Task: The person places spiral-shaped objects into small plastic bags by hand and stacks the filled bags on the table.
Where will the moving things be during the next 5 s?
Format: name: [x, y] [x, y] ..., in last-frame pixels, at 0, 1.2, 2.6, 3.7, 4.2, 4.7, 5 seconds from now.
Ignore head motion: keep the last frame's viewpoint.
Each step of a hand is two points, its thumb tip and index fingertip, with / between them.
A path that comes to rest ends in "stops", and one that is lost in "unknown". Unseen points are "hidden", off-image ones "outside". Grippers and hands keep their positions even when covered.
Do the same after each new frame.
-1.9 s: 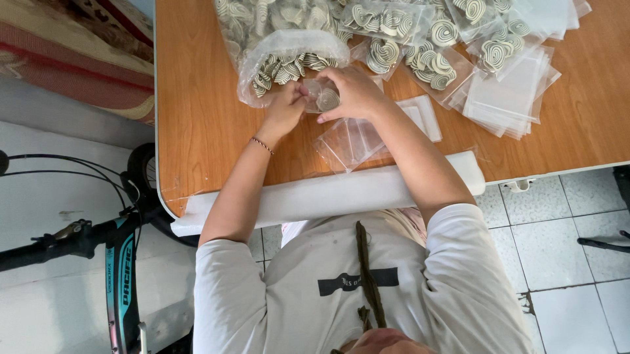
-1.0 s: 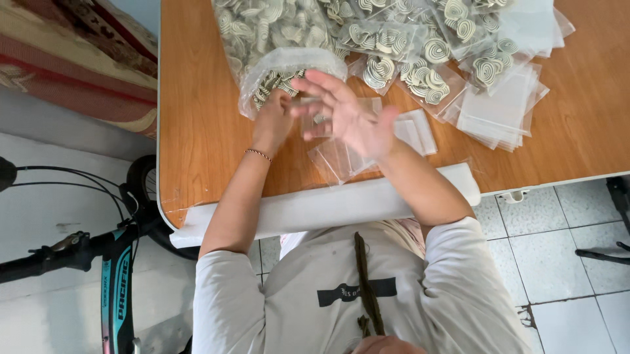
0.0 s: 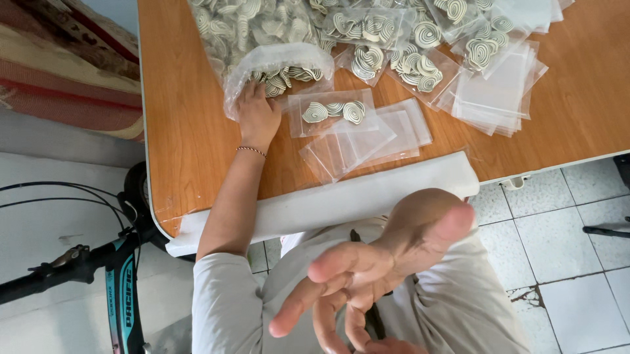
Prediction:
small clear plastic bag: [332, 112] [331, 111] [329, 102] [334, 88] [325, 99] [330, 97] [332, 95]
striped spiral chip: hidden [277, 84] [274, 86] [269, 85] [299, 99] hidden hidden
left hand: [270, 102]/[264, 85] [273, 94]/[274, 79] [267, 97]/[269, 79] [267, 90]/[260, 77] [290, 97]/[279, 82] [267, 90]/[261, 68] [274, 96]/[275, 82]
right hand: [486, 224]/[330, 275] [299, 141]/[292, 80] [304, 129]/[292, 71] [309, 122]/[302, 61] [303, 132]/[293, 71] [305, 128]/[295, 68] [306, 126]/[297, 65]

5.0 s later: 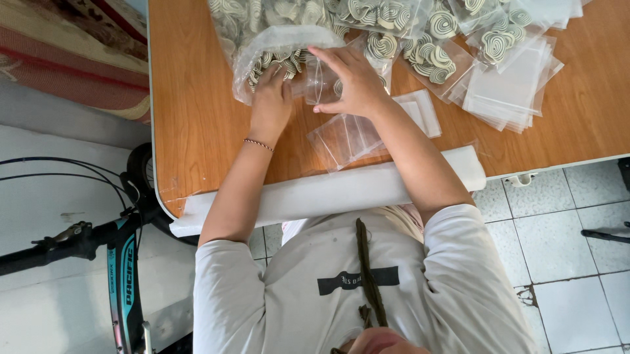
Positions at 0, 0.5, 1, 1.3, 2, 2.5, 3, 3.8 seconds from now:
striped spiral chip: hidden hidden hidden hidden [295, 72] [298, 80] [311, 90] [320, 95]
left hand: [284, 80]/[285, 66] [292, 89]/[278, 65] [288, 86]/[280, 71] [285, 90]/[281, 73] [292, 80]/[295, 70] [293, 86]/[297, 80] [302, 90]/[302, 79] [296, 85]/[304, 73]

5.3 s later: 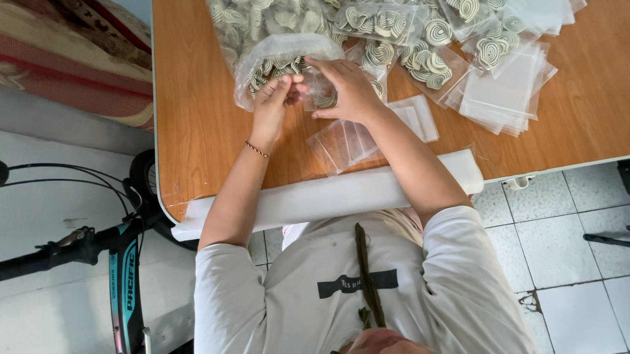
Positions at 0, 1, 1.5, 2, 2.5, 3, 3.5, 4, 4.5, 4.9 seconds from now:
small clear plastic bag: [341, 88] [339, 88] [338, 88] [338, 88] [339, 88] [339, 87] [337, 89] [332, 81] [339, 90] [317, 74]
striped spiral chip: hidden hidden hidden hidden [291, 83] [290, 82] [311, 88] [315, 81] [338, 87] [317, 70]
left hand: [288, 78]/[300, 78] [290, 101]/[285, 69] [296, 99]/[280, 82] [298, 97]/[285, 84] [282, 93]/[275, 77] [278, 88]/[279, 84] [300, 94]/[301, 83] [287, 78]/[278, 68] [333, 119]/[326, 88] [322, 103]/[309, 94]
right hand: [313, 121]/[307, 58] [311, 117]/[305, 60] [312, 118]/[306, 59] [312, 118]/[306, 60] [313, 118]/[307, 59] [312, 117]/[308, 57] [311, 120]/[309, 56] [311, 102]/[338, 31] [368, 51]/[328, 40] [331, 63]/[322, 55]

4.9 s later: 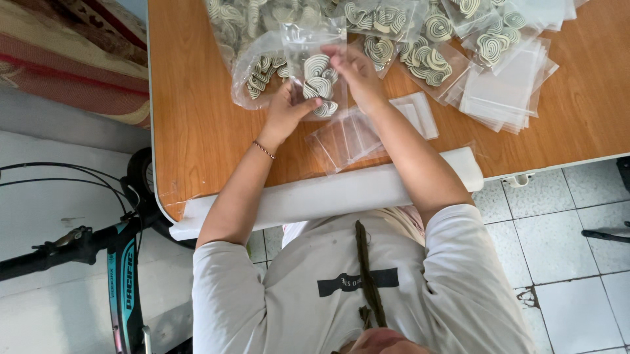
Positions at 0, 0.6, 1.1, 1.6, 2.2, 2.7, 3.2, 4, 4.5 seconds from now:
small clear plastic bag: [316, 72] [312, 73] [307, 79] [306, 85] [299, 81] stops
striped spiral chip: [316, 68] [310, 70] [306, 77] [303, 83] [297, 81] stops
left hand: [322, 101]/[308, 91] [314, 93]/[309, 85] [313, 94]/[306, 81] [314, 96]/[305, 86] [309, 90]/[305, 82] [312, 91]/[306, 82] [310, 90]/[304, 79] [307, 90]/[301, 80] [312, 87]/[305, 79]
right hand: [331, 60]/[322, 52] [318, 78]/[319, 71] [314, 86]/[316, 77] [312, 91]/[311, 82] [309, 91]/[310, 76] [306, 94]/[311, 79] [304, 94]/[310, 81] [307, 97]/[310, 79] [304, 89]/[307, 79]

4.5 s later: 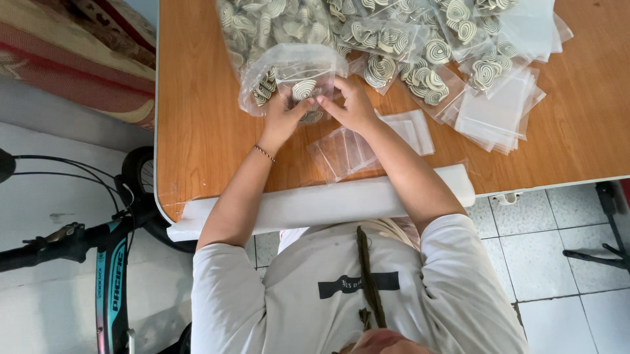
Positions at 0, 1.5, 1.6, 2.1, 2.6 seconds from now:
small clear plastic bag: [305, 89] [246, 65] [246, 65] [250, 65] [255, 67]
striped spiral chip: [303, 89] [247, 67] [247, 67] [251, 67] [255, 69]
left hand: [319, 99]/[312, 91] [260, 74]/[253, 76] [260, 74]/[253, 76] [263, 75]/[255, 79] [268, 77]/[261, 79]
right hand: [312, 100]/[316, 91] [308, 113]/[305, 90] [308, 114]/[304, 93] [306, 114]/[303, 92] [317, 101]/[310, 92]

